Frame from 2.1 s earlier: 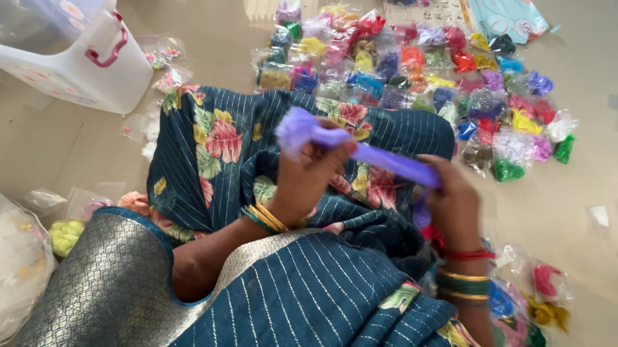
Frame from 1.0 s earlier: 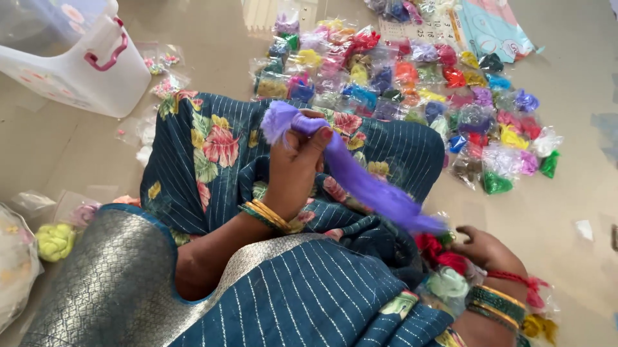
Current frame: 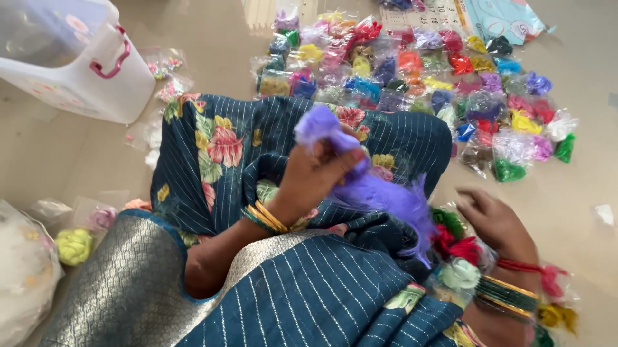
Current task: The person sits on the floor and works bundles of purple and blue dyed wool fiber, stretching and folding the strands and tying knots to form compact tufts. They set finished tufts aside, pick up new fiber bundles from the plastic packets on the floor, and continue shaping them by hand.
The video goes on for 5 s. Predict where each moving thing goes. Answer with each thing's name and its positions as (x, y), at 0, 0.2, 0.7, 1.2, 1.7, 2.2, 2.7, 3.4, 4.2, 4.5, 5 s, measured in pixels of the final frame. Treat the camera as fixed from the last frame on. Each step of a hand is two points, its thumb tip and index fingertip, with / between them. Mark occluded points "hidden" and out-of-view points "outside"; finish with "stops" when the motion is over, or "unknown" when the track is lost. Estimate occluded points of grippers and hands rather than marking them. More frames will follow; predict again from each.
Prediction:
purple fiber bundle: (362, 185) (386, 189) (391, 176) (371, 193) (380, 181) (382, 164) (376, 183) (363, 175) (385, 179) (379, 186) (371, 158)
left hand: (358, 155)/(356, 137) (393, 207)/(394, 188) (350, 149)/(344, 130) (393, 203)/(395, 176) (369, 164)/(363, 145) (364, 159)/(365, 145) (369, 168)/(365, 147) (355, 152)/(353, 134) (359, 156)/(355, 140) (384, 183)/(383, 158) (336, 133)/(332, 118)
right hand: (459, 207)/(461, 192) (374, 208)/(392, 137) (510, 209)/(500, 200) (380, 204)/(386, 155) (484, 224)/(481, 206) (439, 197)/(428, 183) (451, 200)/(456, 174) (469, 236)/(479, 224) (473, 230)/(470, 216) (401, 203)/(412, 139) (461, 210)/(463, 193)

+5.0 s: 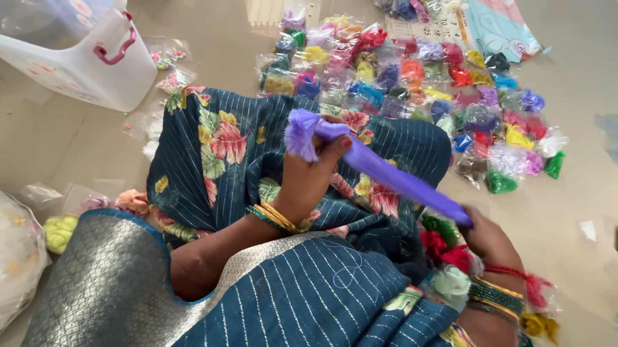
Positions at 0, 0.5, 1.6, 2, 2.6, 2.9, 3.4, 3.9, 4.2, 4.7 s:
purple fiber bundle: (375, 167) (385, 188) (346, 159) (358, 169) (415, 201) (387, 190) (383, 180) (388, 171) (380, 188) (384, 174)
left hand: (347, 141)/(343, 126) (398, 211)/(396, 192) (297, 102)/(298, 99) (333, 127)/(335, 121) (401, 224)/(408, 194) (378, 187)/(390, 172) (371, 160)/(368, 144) (363, 152)/(352, 137) (369, 164)/(355, 146) (370, 157)/(356, 138)
right hand: (459, 221)/(461, 205) (382, 205)/(382, 163) (439, 213)/(455, 207) (449, 227)/(444, 221) (436, 226)/(444, 154) (430, 233)/(420, 205) (443, 200)/(442, 168) (457, 201)/(446, 186) (443, 238)/(456, 206) (414, 196)/(404, 176)

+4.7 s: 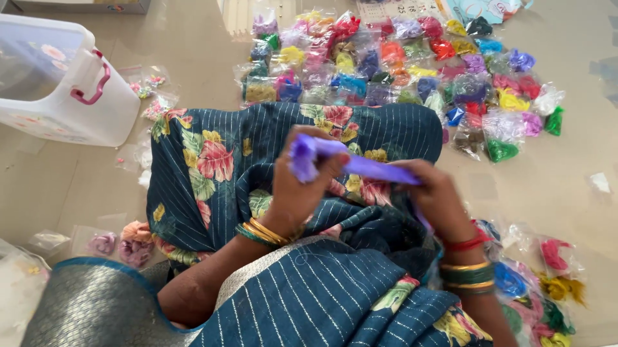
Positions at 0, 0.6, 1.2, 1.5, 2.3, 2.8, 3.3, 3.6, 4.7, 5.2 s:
purple fiber bundle: (367, 169) (371, 181) (378, 170) (367, 180) (364, 174) (361, 163) (356, 172) (366, 172) (369, 169) (370, 190)
left hand: (346, 157)/(330, 140) (354, 164)/(343, 142) (339, 156)/(325, 143) (350, 161)/(338, 143) (329, 149)/(316, 137) (357, 168)/(352, 146) (334, 147)/(326, 130) (371, 178)/(358, 160) (357, 176)/(346, 153) (357, 172)/(347, 152)
right hand: (404, 184)/(391, 166) (429, 185)/(430, 142) (459, 206)/(449, 194) (444, 176)/(438, 149) (472, 214)/(471, 200) (378, 184)/(362, 161) (477, 214)/(482, 191) (364, 193)/(369, 136) (380, 181)/(380, 160) (462, 201)/(461, 182)

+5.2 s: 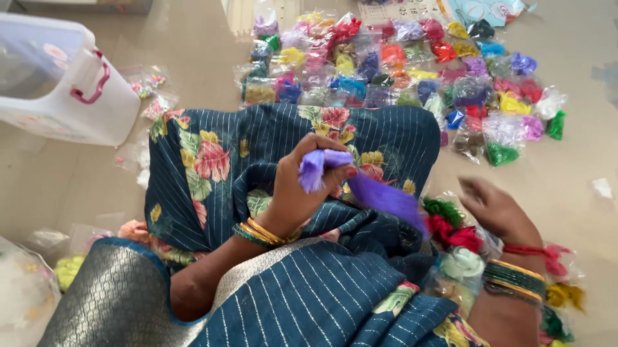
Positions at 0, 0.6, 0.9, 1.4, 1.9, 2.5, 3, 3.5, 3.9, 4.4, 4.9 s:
purple fiber bundle: (365, 189) (374, 159) (366, 183) (363, 167) (368, 177) (368, 173) (359, 166) (359, 174) (360, 165) (355, 179) (359, 177)
left hand: (352, 170)/(343, 150) (331, 149)/(319, 134) (352, 166)/(344, 145) (338, 160)/(333, 139) (352, 165)/(345, 144) (333, 150)/(323, 132) (363, 176)/(356, 153) (334, 151)/(324, 134) (362, 174)/(358, 151) (331, 150)/(323, 132) (349, 174)/(347, 152)
right hand: (461, 203)/(460, 184) (441, 188)/(445, 173) (457, 206)/(455, 193) (420, 183)/(409, 158) (429, 170)/(427, 146) (449, 215)/(445, 200) (342, 195)/(354, 132) (449, 225)/(442, 207) (342, 194)/(349, 153) (452, 230)/(451, 219) (355, 194)/(350, 168)

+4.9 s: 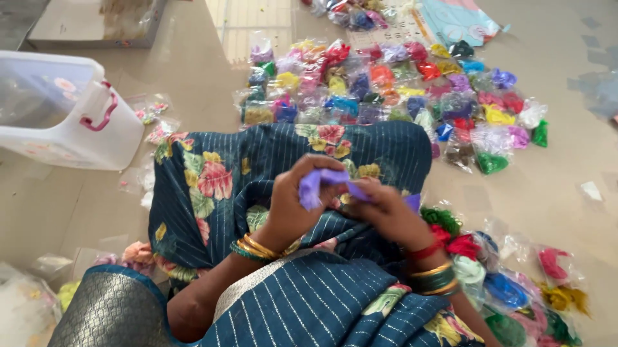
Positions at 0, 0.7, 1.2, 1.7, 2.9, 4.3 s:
purple fiber bundle: (353, 189) (356, 193) (356, 172) (348, 185) (340, 193) (363, 175)
left hand: (343, 186)/(340, 166) (343, 181)/(336, 159) (316, 162)/(304, 147) (341, 176)/(331, 156) (325, 167)/(315, 149) (308, 157)/(297, 140)
right hand: (351, 206)/(345, 182) (389, 196)/(387, 147) (448, 192)/(438, 180) (359, 197)/(356, 145) (423, 190)/(421, 159) (434, 195)/(422, 179)

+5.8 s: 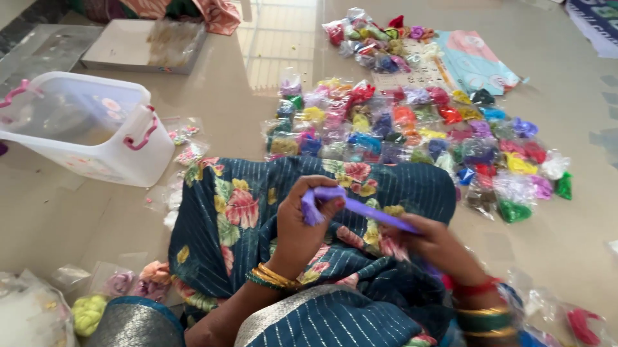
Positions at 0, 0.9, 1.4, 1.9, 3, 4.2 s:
purple fiber bundle: (369, 212) (370, 213) (362, 228) (375, 207) (362, 222) (354, 208)
left hand: (344, 201)/(334, 184) (337, 204)/(328, 186) (348, 203)/(340, 186) (322, 185)/(312, 173) (334, 194)/(326, 179) (335, 197)/(327, 182)
right hand: (406, 239)/(393, 233) (406, 235)/(394, 222) (423, 244)/(426, 203) (469, 252)/(451, 239) (437, 240)/(434, 210) (355, 221)/(353, 196)

